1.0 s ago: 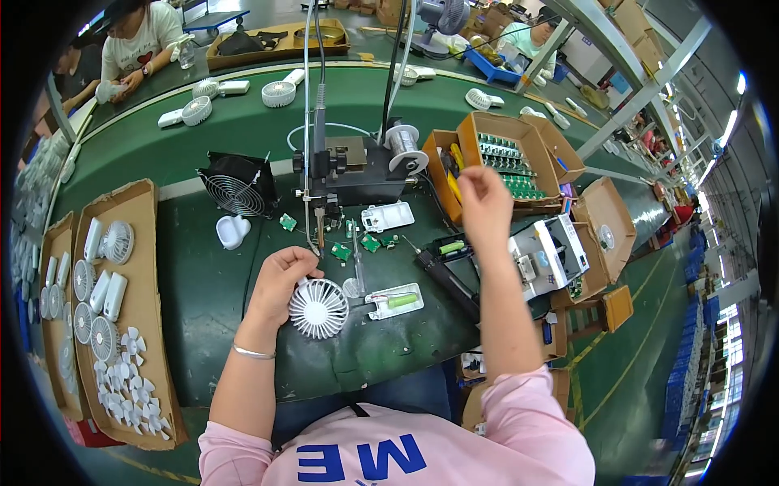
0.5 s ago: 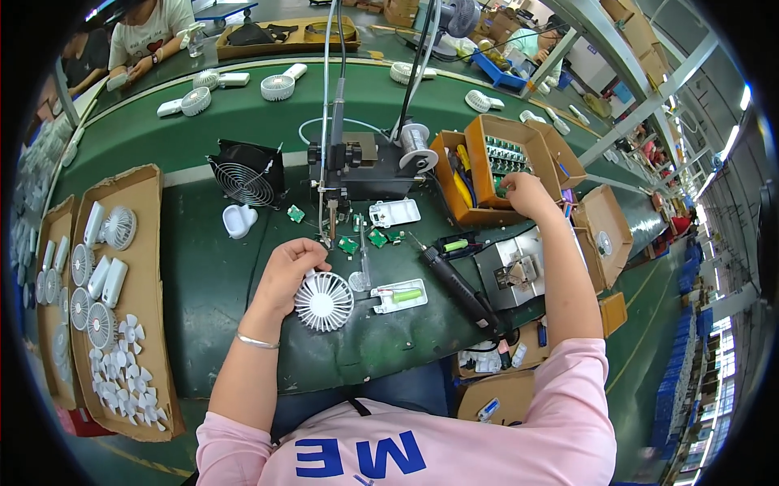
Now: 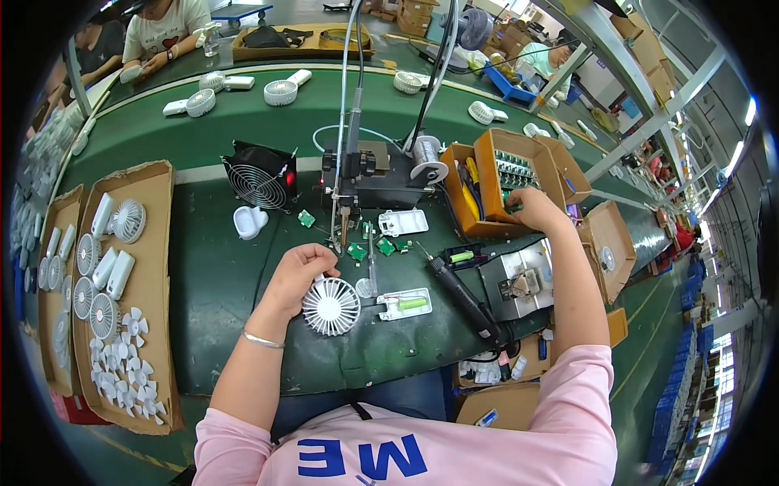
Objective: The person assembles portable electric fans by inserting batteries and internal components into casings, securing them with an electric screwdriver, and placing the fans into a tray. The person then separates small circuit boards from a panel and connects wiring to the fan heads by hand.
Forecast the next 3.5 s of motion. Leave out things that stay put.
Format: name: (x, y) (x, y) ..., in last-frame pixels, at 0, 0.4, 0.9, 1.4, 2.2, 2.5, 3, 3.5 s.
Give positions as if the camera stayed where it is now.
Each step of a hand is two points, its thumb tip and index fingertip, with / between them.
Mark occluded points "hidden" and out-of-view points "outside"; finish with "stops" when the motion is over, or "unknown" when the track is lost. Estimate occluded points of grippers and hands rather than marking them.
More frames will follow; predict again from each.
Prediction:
long green circuit board panel: (514, 204) (509, 203) (436, 211) (422, 203) (375, 217) stops
right hand: (515, 217)/(510, 204) (519, 196)/(518, 197) (529, 196)/(515, 194) (417, 225)/(422, 217) (358, 262)/(370, 253) stops

